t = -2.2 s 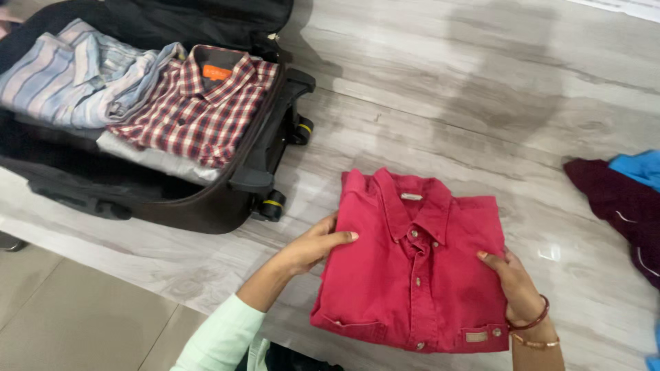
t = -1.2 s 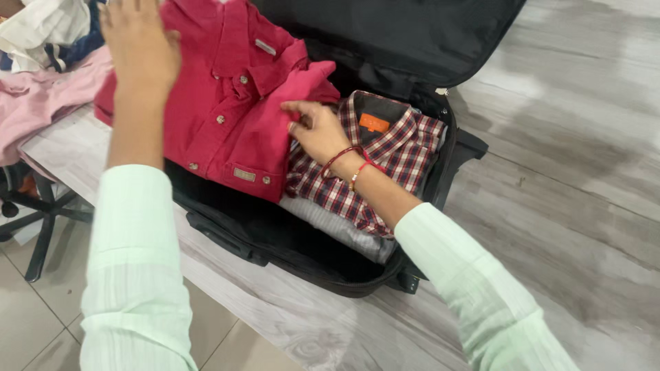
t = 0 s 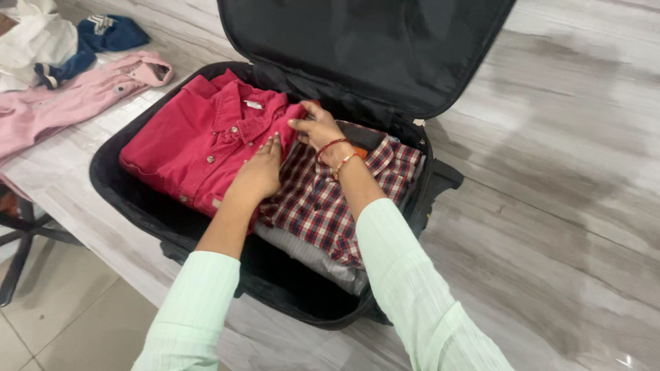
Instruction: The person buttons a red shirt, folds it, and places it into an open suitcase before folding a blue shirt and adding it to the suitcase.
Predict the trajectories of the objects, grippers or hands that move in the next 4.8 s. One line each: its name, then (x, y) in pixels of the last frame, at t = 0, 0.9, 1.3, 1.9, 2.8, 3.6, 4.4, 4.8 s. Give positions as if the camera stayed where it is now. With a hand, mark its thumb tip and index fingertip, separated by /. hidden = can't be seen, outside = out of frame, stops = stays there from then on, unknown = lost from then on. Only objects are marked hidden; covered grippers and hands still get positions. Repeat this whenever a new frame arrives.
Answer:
red button-up shirt: (206, 142) (314, 174) stops
left hand: (273, 177)/(275, 134) (399, 248)/(417, 213) outside outside outside (651, 347)/(645, 301) outside outside
right hand: (291, 126)/(304, 104) (568, 335)/(561, 324) outside outside outside outside outside outside

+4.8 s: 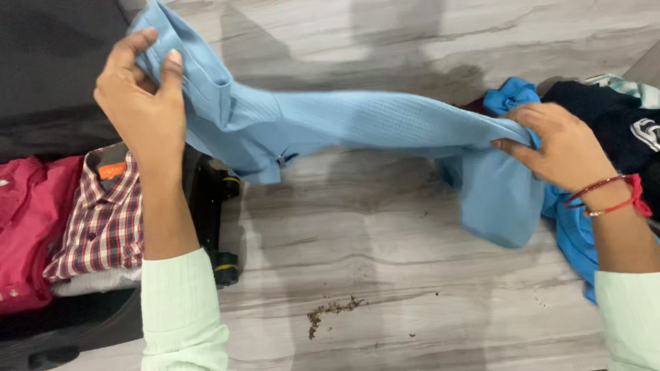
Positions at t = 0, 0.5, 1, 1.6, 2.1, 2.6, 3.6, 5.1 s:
gray-blue polo shirt: (351, 122) (395, 265) (367, 260) (364, 243) (383, 222) (371, 207) (414, 206) (402, 216)
left hand: (178, 65)/(159, 42) (320, 230)/(326, 193) (336, 193)/(317, 168) (328, 188)/(308, 166) (321, 173)/(300, 154) (333, 153)/(307, 129) (344, 291)/(365, 275) (302, 183)/(299, 157)
right hand: (500, 147)/(509, 127) (496, 260)/(486, 233) (470, 222)/(478, 197) (446, 172)/(461, 165) (492, 130)/(514, 108) (432, 179)/(437, 152) (622, 227)/(612, 227) (457, 166)/(459, 152)

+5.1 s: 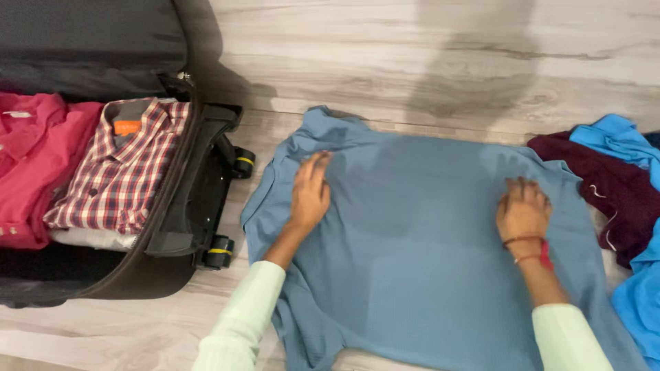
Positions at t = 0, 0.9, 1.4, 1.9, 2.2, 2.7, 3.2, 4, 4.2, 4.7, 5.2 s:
gray-blue polo shirt: (423, 242) (426, 242) (421, 241) (420, 244) (416, 240) (414, 239) (425, 215) (430, 216) (431, 217) (433, 221) (418, 216)
left hand: (322, 184)/(325, 156) (302, 228)/(301, 203) (307, 296)/(308, 259) (288, 364)/(305, 336) (276, 329)/(288, 315) (243, 316)/(261, 293) (302, 171)/(303, 151) (251, 247)/(265, 199) (252, 239)/(266, 199) (320, 266)/(328, 238) (349, 273)/(354, 269)
right hand: (500, 201)/(507, 184) (415, 272)/(419, 242) (450, 289)/(458, 259) (478, 316)/(493, 286) outside/(533, 329) outside/(615, 353) (586, 256)/(604, 250) (457, 258)/(470, 228) (461, 263)/(475, 233) (474, 277)/(485, 248) (525, 311)/(516, 293)

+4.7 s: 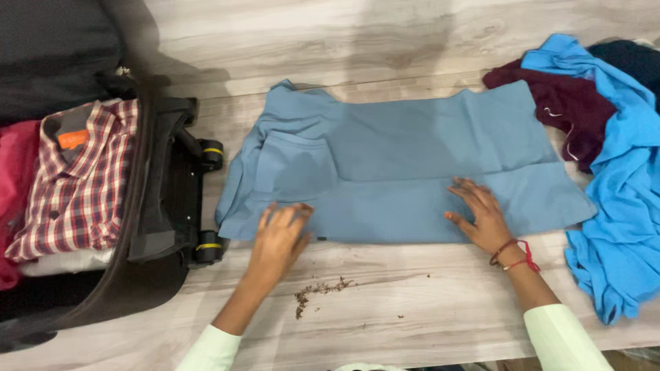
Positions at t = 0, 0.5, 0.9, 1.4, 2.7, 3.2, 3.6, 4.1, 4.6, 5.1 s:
gray-blue polo shirt: (402, 173) (387, 172) (388, 180) (384, 181) (388, 176) (380, 173) (384, 182) (398, 179) (380, 193) (386, 198)
left hand: (302, 237)/(304, 209) (332, 237)/(336, 232) (328, 247)/(338, 239) (377, 227)/(383, 200) (281, 231)/(271, 200) (277, 232)/(254, 195) (229, 205)/(208, 182) (314, 212)/(311, 184) (319, 218)/(312, 186) (383, 130)/(393, 112)
right hand: (448, 214)/(453, 186) (497, 234)/(487, 220) (587, 231)/(578, 220) (496, 207)/(510, 182) (297, 163)/(297, 138) (271, 191)/(258, 176) (275, 230)/(255, 220) (417, 204)/(423, 175) (497, 226)/(525, 198) (527, 133)/(511, 113)

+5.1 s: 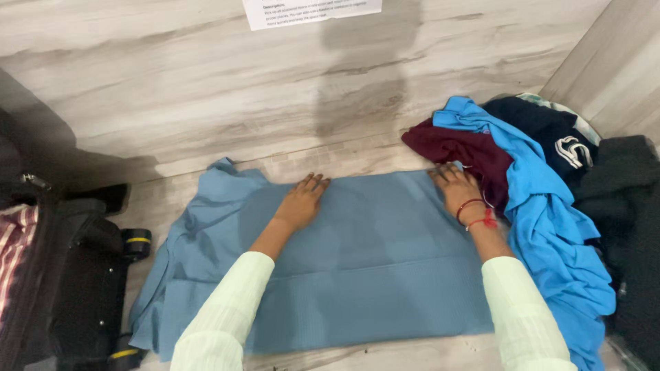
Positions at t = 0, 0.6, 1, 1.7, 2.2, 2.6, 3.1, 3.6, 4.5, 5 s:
gray-blue polo shirt: (335, 263) (337, 268) (334, 280) (322, 283) (324, 271) (335, 262) (309, 269) (305, 278) (321, 273) (325, 274)
left hand: (315, 201)/(322, 183) (253, 212)/(253, 204) (248, 265)/(257, 256) (333, 280)/(331, 244) (314, 272)/(302, 241) (181, 254)/(156, 242) (178, 253)/(162, 251) (160, 260)/(153, 238) (158, 255)/(170, 252) (200, 268)/(189, 265)
right hand: (445, 191)/(428, 174) (468, 185)/(463, 178) (492, 243)/(484, 238) (402, 239)/(410, 212) (321, 241)/(330, 214) (287, 210)/(302, 189) (216, 194)/(218, 173) (206, 338)/(187, 330) (229, 241)/(232, 224) (240, 254)/(251, 231)

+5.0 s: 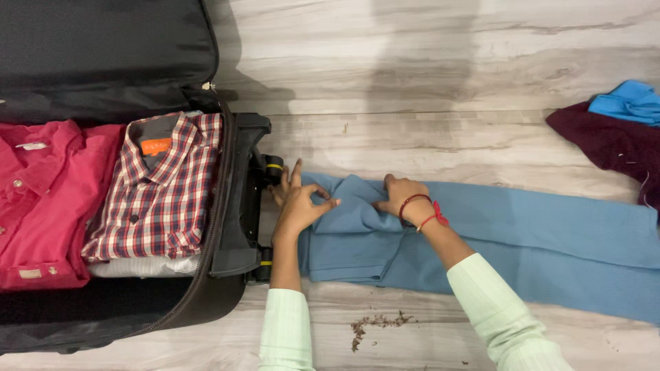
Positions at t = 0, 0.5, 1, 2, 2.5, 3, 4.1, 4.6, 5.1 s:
gray-blue polo shirt: (469, 242) (465, 244) (464, 241) (469, 238) (458, 244) (456, 241) (443, 234) (439, 232) (443, 237)
left hand: (339, 205)/(325, 201) (335, 202)/(328, 194) (333, 197)/(327, 191) (329, 212)/(323, 169) (366, 206)/(354, 180) (365, 205)/(351, 180) (440, 228)/(431, 194) (436, 227)/(431, 196) (407, 223)/(396, 188)
right hand: (374, 202)/(385, 181) (376, 214)/(388, 194) (383, 202)/(390, 162) (389, 207)/(381, 192) (370, 208)/(375, 183) (370, 209)/(377, 182) (552, 226)/(576, 212) (595, 245)/(629, 255) (607, 256)/(620, 262)

